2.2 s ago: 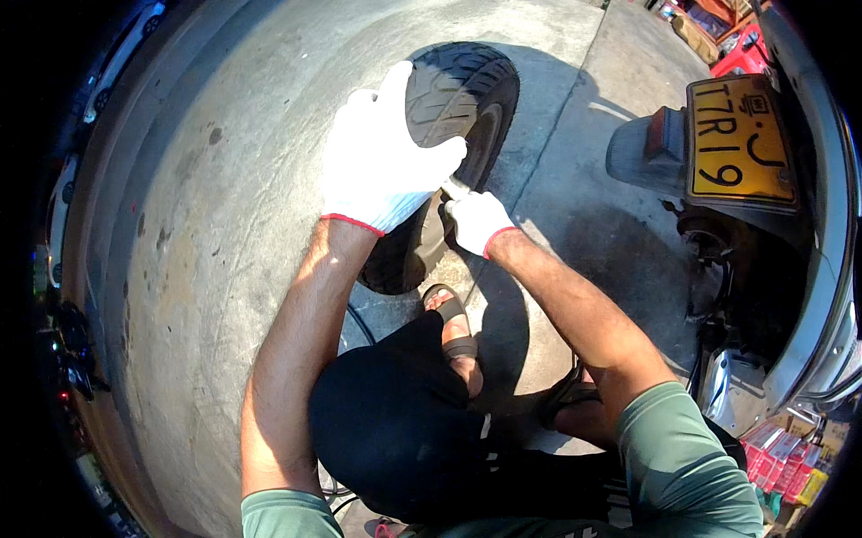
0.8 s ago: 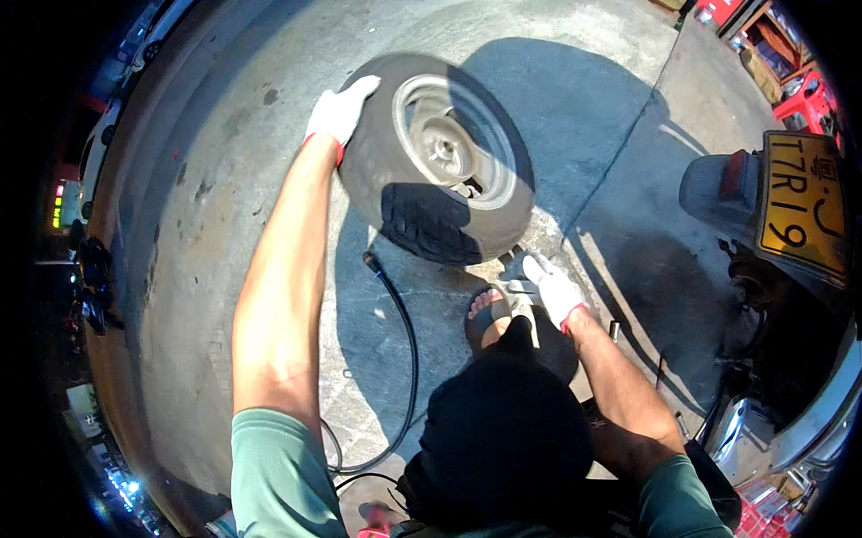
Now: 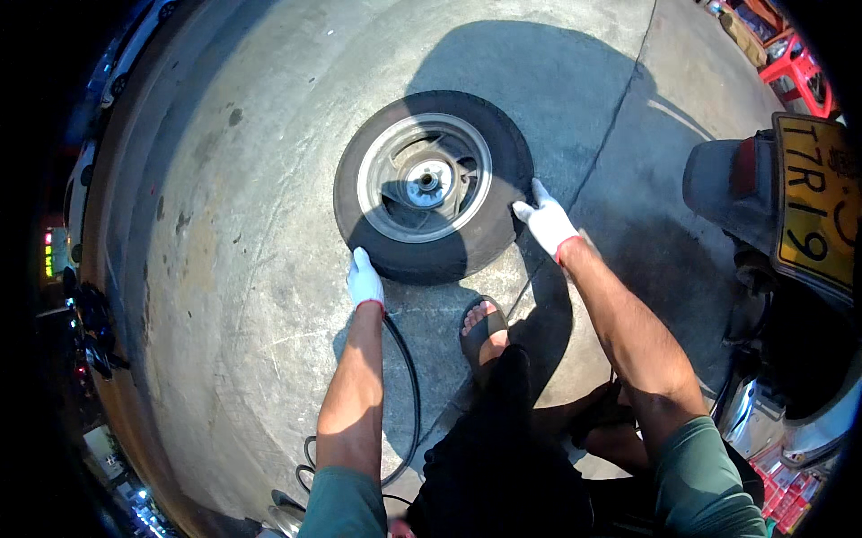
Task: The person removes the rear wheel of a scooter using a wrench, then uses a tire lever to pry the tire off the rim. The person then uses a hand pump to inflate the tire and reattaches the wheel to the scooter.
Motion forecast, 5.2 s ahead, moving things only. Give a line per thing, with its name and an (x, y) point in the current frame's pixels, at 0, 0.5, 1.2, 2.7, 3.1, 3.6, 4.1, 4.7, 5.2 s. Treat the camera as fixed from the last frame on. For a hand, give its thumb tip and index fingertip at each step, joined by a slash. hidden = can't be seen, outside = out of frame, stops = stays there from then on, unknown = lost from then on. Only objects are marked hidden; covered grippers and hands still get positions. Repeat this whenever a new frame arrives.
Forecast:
black air hose: (415, 390) (372, 303) (633, 406) (688, 477) (660, 449) (623, 426) (594, 432) (570, 340) (561, 355)
metal air blow gun: hidden hidden hidden (712, 394) (693, 388) (666, 365) (650, 362) (587, 178) (475, 188)
left hand: (351, 252)/(354, 253) (379, 297)/(356, 290) (418, 202)/(424, 208) (639, 434)/(608, 416) (615, 424)/(582, 411) (591, 416)/(554, 424) (575, 403)/(541, 426) (555, 313)/(527, 284) (396, 180)/(370, 139)
right hand: (510, 202)/(529, 181) (684, 333)/(686, 319) (645, 423)/(650, 416) (719, 406)/(720, 394) (696, 403)/(699, 396) (672, 376)/(678, 363) (655, 380)/(662, 361) (559, 177)/(563, 183) (468, 208)/(467, 207)

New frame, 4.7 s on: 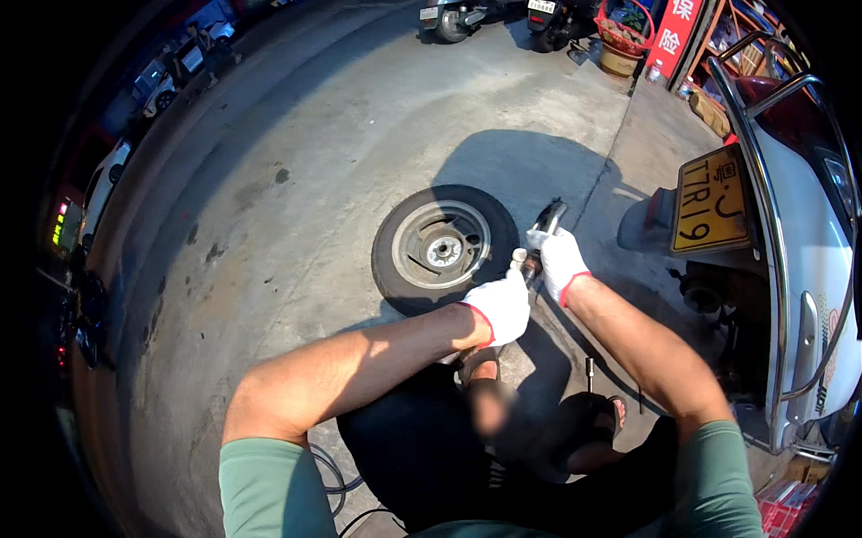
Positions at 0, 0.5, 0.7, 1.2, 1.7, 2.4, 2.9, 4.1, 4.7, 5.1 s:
black air hose: (525, 285) (509, 340) (499, 341) (501, 344) (501, 347) (481, 351) (495, 347) (481, 368) (468, 362) (467, 360)
metal air blow gun: (545, 231) (480, 253) (467, 253) (481, 253) (473, 256) (453, 253) (461, 255) (440, 258) (450, 253) (456, 255)
left hand: (527, 308)/(510, 295) (437, 228)/(422, 204) (431, 227)/(415, 204) (455, 221)/(439, 193) (450, 219)/(434, 192) unknown
right hand: (529, 232)/(532, 235) (475, 266)/(474, 266) (469, 265)/(468, 262) (474, 266)/(477, 261) (470, 267)/(473, 263) (447, 262)/(454, 256) (462, 261)/(463, 258) (442, 268)/(442, 260) (454, 265)/(455, 262) (459, 264)/(458, 267)

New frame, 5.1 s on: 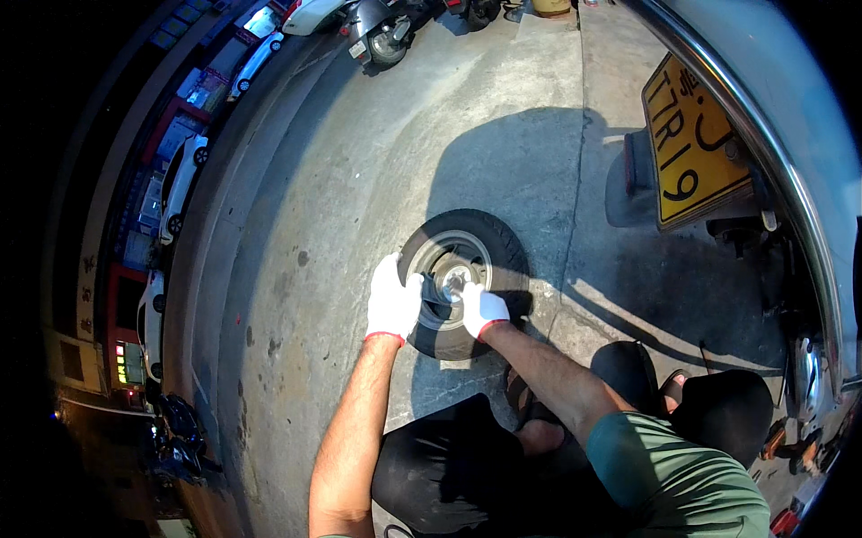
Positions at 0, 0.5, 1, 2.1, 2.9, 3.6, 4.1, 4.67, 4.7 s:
scooter wheel with black tire: (459, 280) (460, 282) hidden hidden hidden (457, 287) (452, 295) (473, 289) (473, 289)
black air hose: (509, 383) (517, 385) (509, 372) (520, 384) (526, 389) (508, 370) outside (568, 394) (573, 395)
metal air blow gun: (463, 285) (469, 286) (466, 270) (458, 288) (462, 286) (491, 257) (474, 398) (640, 324) (659, 334)
right hand: (467, 295)/(471, 294) (475, 300)/(478, 293) (459, 288)/(464, 274) (460, 299)/(460, 283) (453, 309)/(460, 304) (479, 286)/(484, 281) (475, 440)/(449, 422) (627, 285)/(621, 293) (658, 283)/(653, 292)

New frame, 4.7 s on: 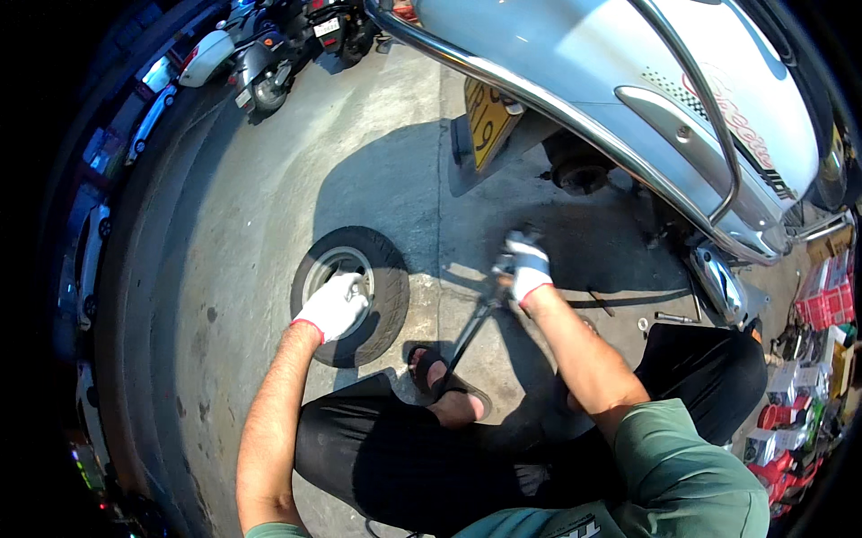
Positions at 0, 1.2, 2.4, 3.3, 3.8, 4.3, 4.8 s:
black air hose: (461, 344) (513, 339) (490, 334) stops
metal air blow gun: (509, 258) (598, 281) (555, 250) stops
curved brake shoes: (580, 175) hidden (583, 176) (584, 178) (591, 178) (584, 184) (565, 207)
left hand: (365, 295)/(361, 276) (463, 290)/(465, 261) (448, 276)/(452, 251) (450, 284)/(455, 259) (457, 276)/(459, 250) (446, 275)/(450, 250) (454, 279)/(457, 255)
right hand: (521, 237)/(519, 247) (593, 264)/(597, 265) (592, 179)/(603, 176) (597, 147)/(610, 159) (609, 198)/(616, 181) (599, 178)/(600, 175) (577, 216)/(577, 206)

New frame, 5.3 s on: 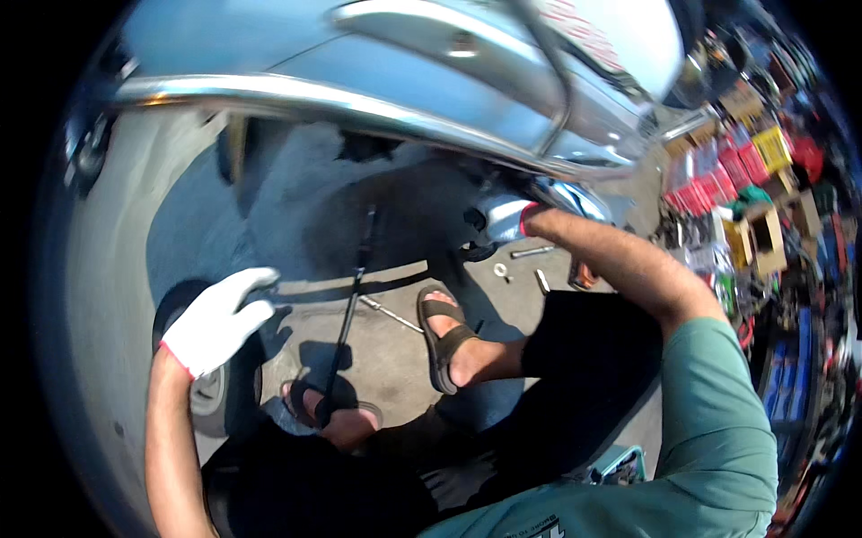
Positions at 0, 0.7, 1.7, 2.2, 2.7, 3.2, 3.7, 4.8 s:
black air hose: (341, 343) (341, 343) (386, 307) (366, 320) (376, 328) (348, 345) (334, 349) (386, 336)
metal air blow gun: (368, 235) (368, 235) (418, 263) (491, 235) (497, 229) (430, 209) hidden hidden
curved brake shoes: (478, 234) (615, 365) hidden hidden hidden hidden hidden (580, 431)
left hand: (272, 307)/(273, 276) (300, 321)/(297, 317) (390, 324)/(378, 318) (281, 388)/(267, 389) (287, 363)/(281, 364) (275, 380)/(269, 377) (284, 374)/(278, 372) (304, 374)/(293, 366)
right hand: (487, 246)/(481, 223) (600, 357)/(604, 363) (422, 243)/(419, 253) (491, 226)/(495, 224) (491, 220)/(491, 223) (426, 197)/(426, 187) (413, 176)/(417, 169) (429, 135)/(427, 138)

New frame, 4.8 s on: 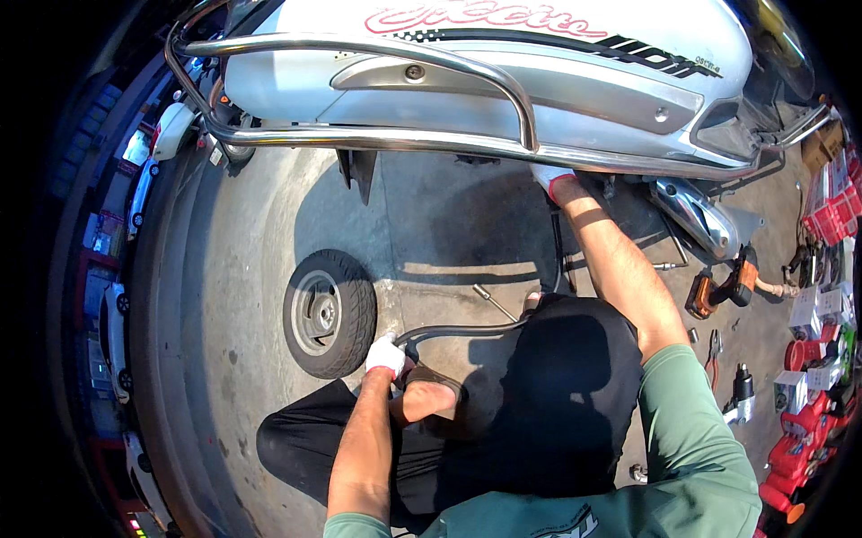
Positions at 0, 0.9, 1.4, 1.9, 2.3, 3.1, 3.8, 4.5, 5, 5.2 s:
black air hose: (478, 330) (464, 339) (466, 337) (471, 336) (472, 336) (462, 352) (470, 345) (498, 323) stops
metal air blow gun: hidden hidden hidden hidden (531, 195) (520, 214) (519, 205) (503, 179) (491, 160) (488, 157)
left hand: (398, 350)/(392, 342) (394, 356)/(390, 354) (395, 353)/(391, 351) (396, 355)/(391, 352) (396, 354)/(392, 353) (394, 362)/(392, 359) (398, 353)/(396, 354) (409, 342)/(409, 341) (409, 347)/(408, 349) (411, 349)/(408, 350)
right hand: (517, 145)/(519, 147) (514, 148)/(501, 142) (509, 158)/(516, 152) (502, 146)/(487, 152) (516, 164)/(516, 167) (501, 190)/(501, 202) (526, 171)/(524, 176) (522, 143)/(529, 141) (482, 174)/(491, 159) (478, 164)/(489, 145)

